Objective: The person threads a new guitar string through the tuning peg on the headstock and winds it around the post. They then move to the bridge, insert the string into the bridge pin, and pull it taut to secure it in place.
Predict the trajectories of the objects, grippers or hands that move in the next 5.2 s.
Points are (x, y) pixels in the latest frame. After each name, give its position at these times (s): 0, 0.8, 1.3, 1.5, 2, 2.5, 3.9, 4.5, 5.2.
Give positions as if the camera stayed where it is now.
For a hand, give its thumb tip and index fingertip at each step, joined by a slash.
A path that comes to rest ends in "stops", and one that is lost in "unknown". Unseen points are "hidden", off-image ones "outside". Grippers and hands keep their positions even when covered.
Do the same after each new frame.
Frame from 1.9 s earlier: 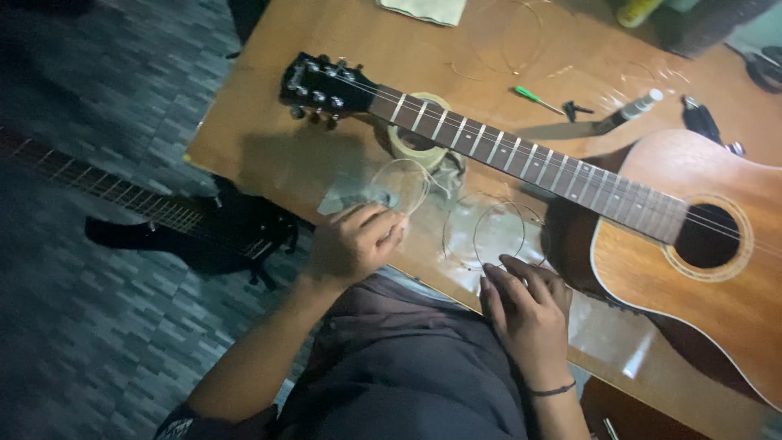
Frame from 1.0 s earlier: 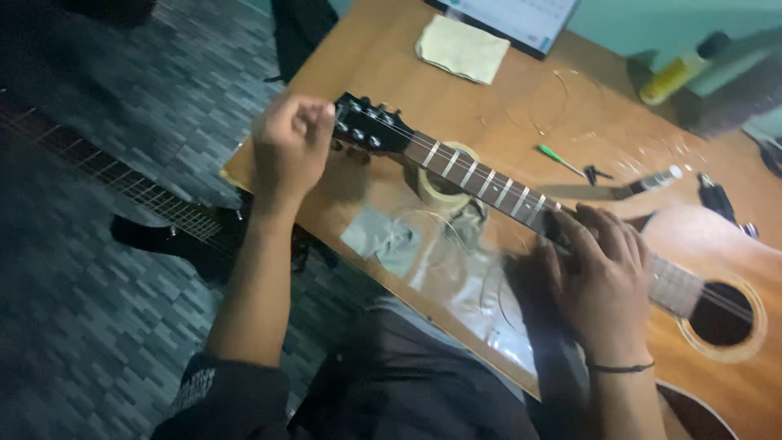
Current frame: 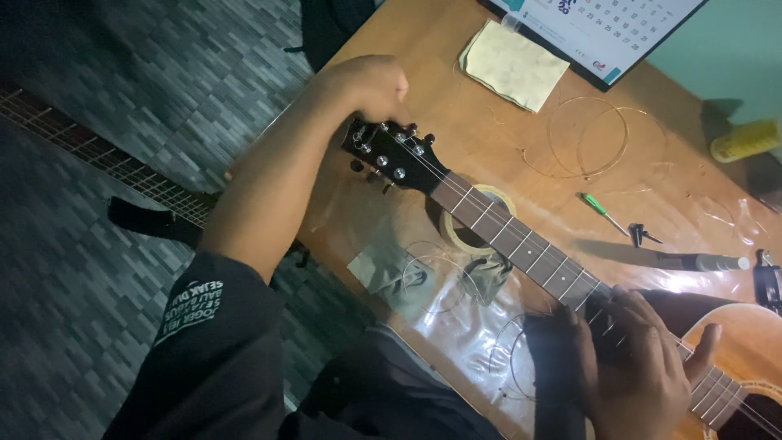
left hand: (403, 121)/(382, 104) (406, 122)/(386, 118) (408, 108)/(410, 125) (404, 113)/(402, 123) (402, 115)/(405, 125) (402, 107)/(403, 120) (400, 110)/(403, 118) (412, 119)/(410, 130) (412, 120)/(406, 118)

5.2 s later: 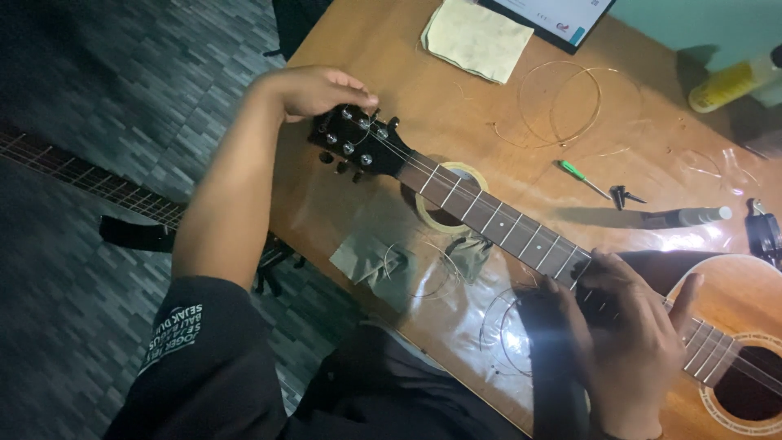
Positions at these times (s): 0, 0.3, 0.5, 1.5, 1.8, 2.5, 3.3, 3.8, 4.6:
thin steel guitar string: (479, 199) (480, 199) (479, 200) (480, 201) (480, 200) (481, 200) (476, 199) (414, 156) (347, 85)
left hand: (376, 106)/(374, 105) (369, 98)/(374, 103) (370, 104)/(371, 103) (377, 107)/(374, 114) (381, 107)/(380, 111) (372, 100)/(377, 105) (362, 87)/(374, 99) (351, 89)/(357, 99) (349, 81)/(342, 93)
right hand: (553, 279)/(587, 284) (557, 282)/(584, 267) (556, 283)/(587, 264) (555, 282)/(587, 289) (558, 281)/(592, 270) (561, 285)/(598, 269) (557, 286)/(601, 274) (471, 224)/(486, 211) (351, 130)/(357, 113)

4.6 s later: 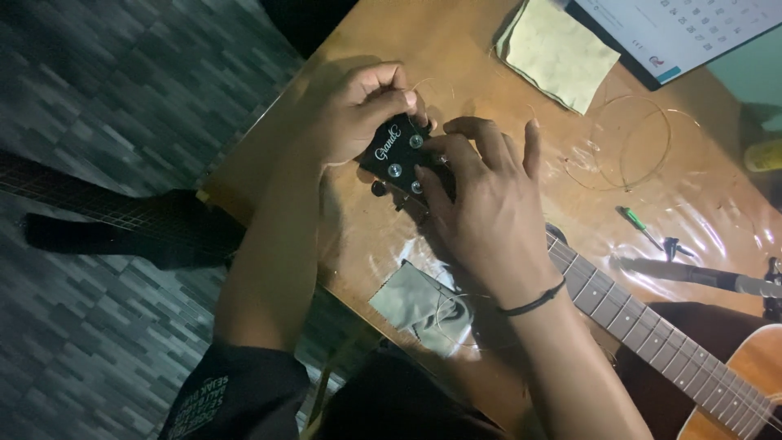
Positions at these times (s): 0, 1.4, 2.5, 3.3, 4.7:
left hand: (419, 102)/(409, 116) (412, 93)/(405, 107) stops
right hand: (425, 172)/(431, 149) (421, 118)/(428, 132) (440, 96)/(431, 125) (440, 77)/(419, 116) (428, 125)/(439, 143)

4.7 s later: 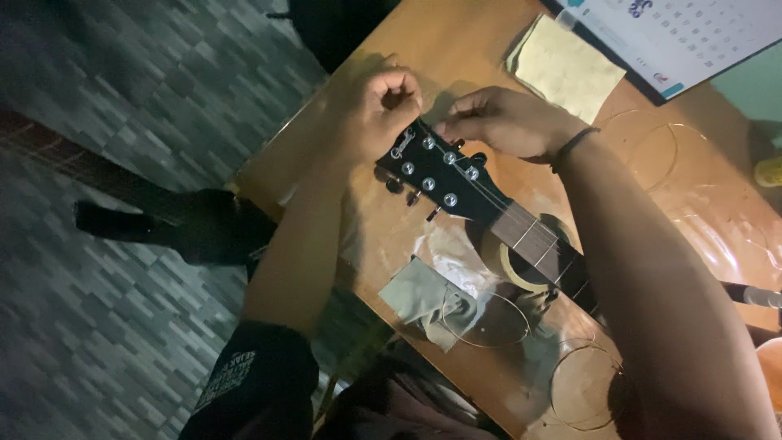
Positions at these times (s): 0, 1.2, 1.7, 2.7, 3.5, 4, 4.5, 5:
left hand: (419, 100)/(412, 112) (421, 102)/(415, 107) (423, 103)/(417, 108) (419, 104)/(414, 110) (424, 101)/(419, 105) (434, 109)/(431, 111) (436, 113)/(434, 104) (420, 141)/(423, 117)
right hand: (438, 129)/(448, 147) (442, 112)/(433, 128) (443, 120)/(460, 142) (436, 116)/(433, 141) (432, 149)/(438, 146) (433, 147)/(439, 148) (434, 141)/(443, 144) (433, 140)/(441, 144)

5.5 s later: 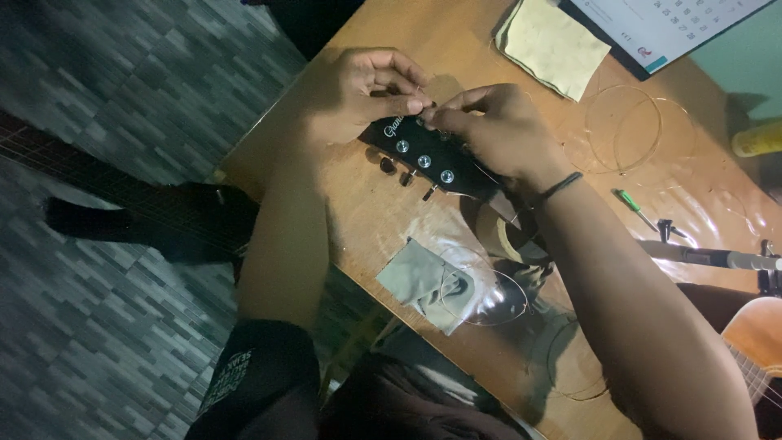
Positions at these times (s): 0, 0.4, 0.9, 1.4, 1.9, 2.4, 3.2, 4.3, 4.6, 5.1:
left hand: (422, 111)/(427, 84) (425, 111)/(424, 81) (427, 108)/(429, 57) (428, 109)/(421, 55) (423, 104)/(419, 66) (412, 85)/(406, 52) (409, 85)/(405, 55) (408, 114)/(412, 95) (421, 100)/(414, 100) (425, 100)/(408, 28)
right hand: (427, 116)/(434, 132) (426, 131)/(450, 111) (422, 130)/(432, 123) (426, 127)/(432, 127) (446, 99)/(449, 99) (450, 108)/(437, 124) (430, 114)/(442, 122) (427, 121)/(432, 123) (426, 121)/(431, 119) (433, 128)/(430, 121)

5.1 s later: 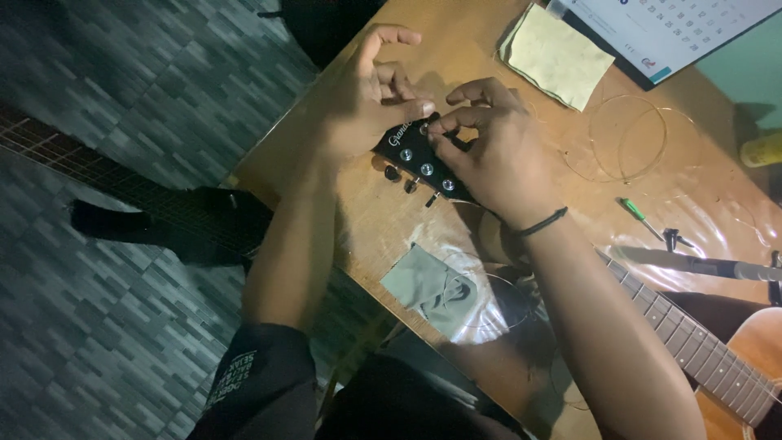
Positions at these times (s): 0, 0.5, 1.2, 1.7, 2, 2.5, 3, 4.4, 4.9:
thin steel guitar string: (430, 121) (430, 115) (425, 124) (421, 128) (413, 126) (412, 126) (412, 128) (416, 133) (418, 133)
left hand: (432, 111)/(416, 43) (428, 109)/(415, 63) (427, 121)/(424, 78) (420, 119)/(414, 85) (404, 123)/(398, 110) (403, 115)/(397, 126) (406, 112)/(394, 126) (414, 134)/(410, 123) (414, 130)/(410, 132)
right hand: (440, 138)/(437, 132) (431, 133)/(435, 134) (429, 143)/(425, 142) (429, 152)/(427, 136) (430, 150)/(420, 133) (424, 148)/(415, 132) (421, 143)/(421, 142) (428, 140)/(429, 134) (430, 140)/(430, 133)

